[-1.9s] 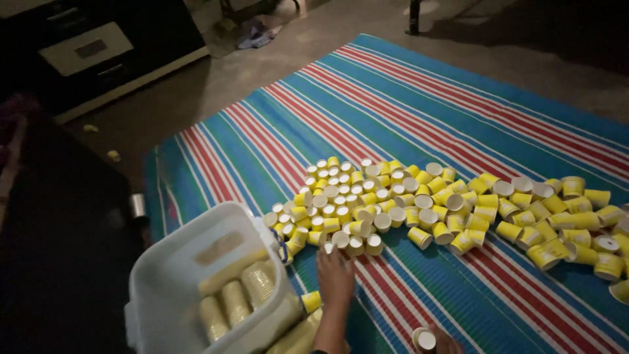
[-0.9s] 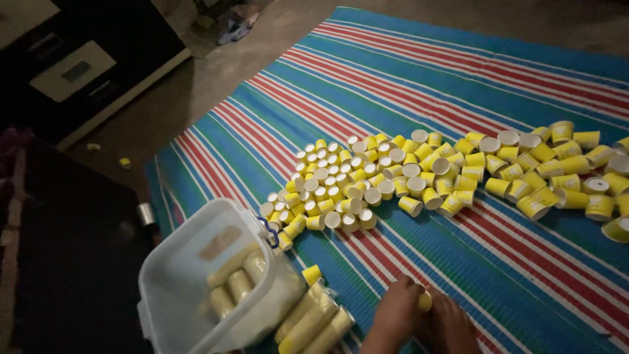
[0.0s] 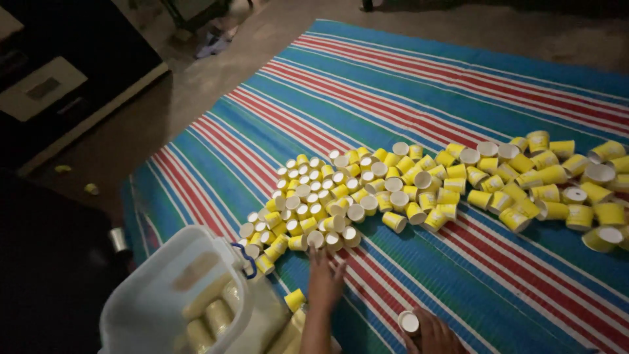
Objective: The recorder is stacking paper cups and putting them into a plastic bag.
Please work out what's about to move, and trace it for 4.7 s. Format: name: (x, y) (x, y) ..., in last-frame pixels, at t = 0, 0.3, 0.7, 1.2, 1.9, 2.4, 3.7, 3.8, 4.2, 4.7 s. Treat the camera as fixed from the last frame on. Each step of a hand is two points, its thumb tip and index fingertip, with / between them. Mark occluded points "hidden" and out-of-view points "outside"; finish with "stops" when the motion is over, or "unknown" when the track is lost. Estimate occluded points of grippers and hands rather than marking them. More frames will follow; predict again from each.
yellow paper cup: (316, 239) (316, 239) (326, 249) (403, 298) (407, 301) (411, 311) hidden hidden hidden hidden
yellow paper cup: (333, 241) (333, 241) (333, 241) (333, 241) (333, 241) (333, 241) (343, 249) (354, 260) (401, 323) (400, 323)
left hand: (344, 262)/(320, 243) (344, 266)/(322, 246) (343, 262)/(331, 252) (407, 320)/(395, 302) (410, 320)/(402, 299) (417, 335)/(410, 310) (354, 253)/(344, 246) (366, 265)/(353, 251) (412, 337)/(409, 316) (416, 335)/(414, 315)
right hand: (405, 334)/(414, 306) (407, 335)/(416, 306) (404, 330)/(415, 303) (409, 332)/(413, 309) (414, 330)/(423, 306) (417, 338)/(425, 294) (414, 335)/(420, 304) (412, 334)/(419, 304) (416, 340)/(417, 315) (414, 342)/(417, 320)

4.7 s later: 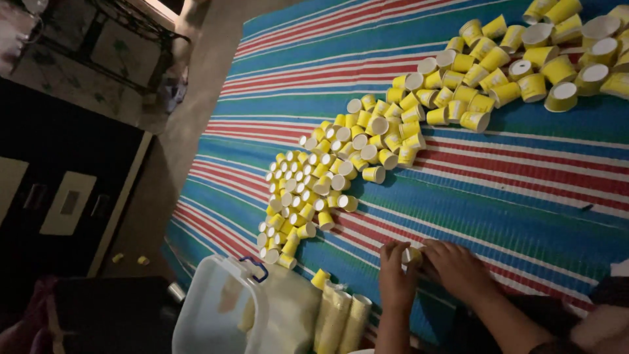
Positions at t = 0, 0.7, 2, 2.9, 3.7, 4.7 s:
stack of yellow paper cups: (417, 260) (407, 248) (406, 233) stops
yellow paper cup: (561, 96) (561, 96) (559, 101) (411, 231) hidden hidden
yellow paper cup: hidden hidden hidden hidden (463, 111) (411, 219)
left hand: (415, 259)/(408, 243) (418, 255)/(392, 235) (423, 239)/(393, 234) (421, 240)/(390, 229) (415, 233)/(391, 231) (420, 239)/(394, 230)
right hand: (426, 266)/(423, 247) (433, 266)/(424, 241) (549, 107)/(561, 95) (414, 238)/(404, 228) (458, 127)/(464, 105) (407, 223)/(412, 206)

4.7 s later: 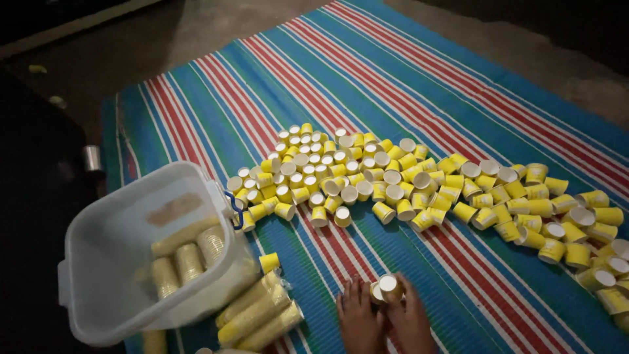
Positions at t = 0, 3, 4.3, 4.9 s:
right hand: (387, 290)/(396, 275) (389, 304)/(389, 291) (457, 250)/(470, 235) (450, 260)/(458, 228)

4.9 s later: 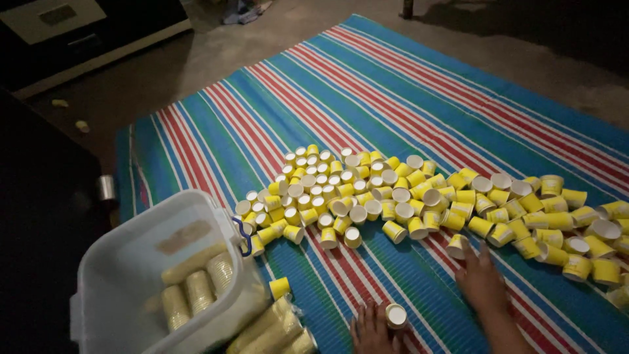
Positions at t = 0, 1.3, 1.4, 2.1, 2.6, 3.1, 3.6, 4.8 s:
yellow paper cup: (457, 246) (398, 308) (396, 309) hidden hidden hidden hidden hidden
yellow paper cup: (418, 228) (418, 228) (418, 228) (411, 224) (412, 304) (415, 315) (410, 307) hidden
left hand: (400, 332)/(380, 304) (392, 323)/(376, 295) (393, 324)/(378, 298) (398, 325)/(378, 301) (393, 320)/(377, 297) (397, 328)/(380, 300) stops
right hand: (460, 271)/(465, 238) (406, 348)/(386, 319) (405, 347)/(386, 318) (423, 254)/(413, 231) (441, 331)/(428, 306) (412, 310)/(416, 294) (411, 320)/(421, 300) (488, 259)/(499, 224)

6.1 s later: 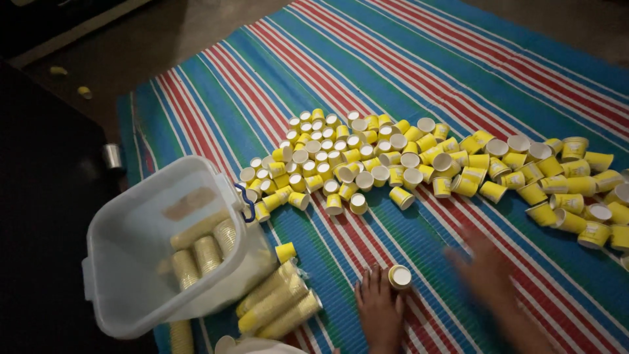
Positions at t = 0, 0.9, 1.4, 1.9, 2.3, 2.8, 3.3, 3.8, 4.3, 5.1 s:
yellow paper cup: (542, 213) (533, 237) (501, 265) (475, 284) (474, 296) (418, 291) (417, 289) (413, 284) (412, 281) (408, 279)
left hand: (402, 291)/(384, 269) (402, 290)/(383, 268) (402, 293)/(385, 268) (401, 299)/(385, 270) (375, 335)/(382, 306) (393, 320)/(389, 270) (402, 323)/(404, 276) (404, 319)/(397, 274) (405, 319)/(395, 272) (405, 320)/(413, 282)
right hand: (448, 250)/(463, 231) (528, 249)/(554, 230) (492, 271)/(515, 254) (474, 289)/(485, 263) (465, 303)/(479, 292) (412, 300)/(432, 281) (409, 297)/(427, 276) (409, 291)/(425, 274) stops

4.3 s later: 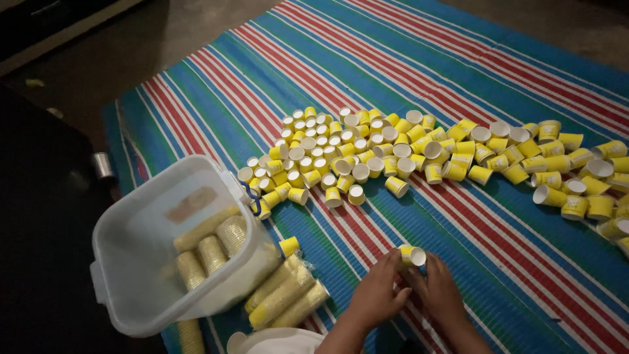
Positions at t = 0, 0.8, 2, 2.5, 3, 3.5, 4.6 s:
yellow paper cup: (549, 197) (549, 197) (549, 197) (550, 200) (490, 217) (426, 288) (403, 263)
left hand: (408, 291)/(396, 250) (408, 294)/(413, 257) (396, 301)/(413, 261) (404, 302)/(413, 255) (400, 296)/(410, 255) (417, 304)/(417, 279) (395, 277)/(400, 255)
right hand: (410, 267)/(417, 254) (412, 270)/(418, 253) (531, 227)/(537, 199) (543, 219)/(543, 208) (499, 240)/(498, 232) (435, 287)/(429, 285) (430, 304)/(432, 278)

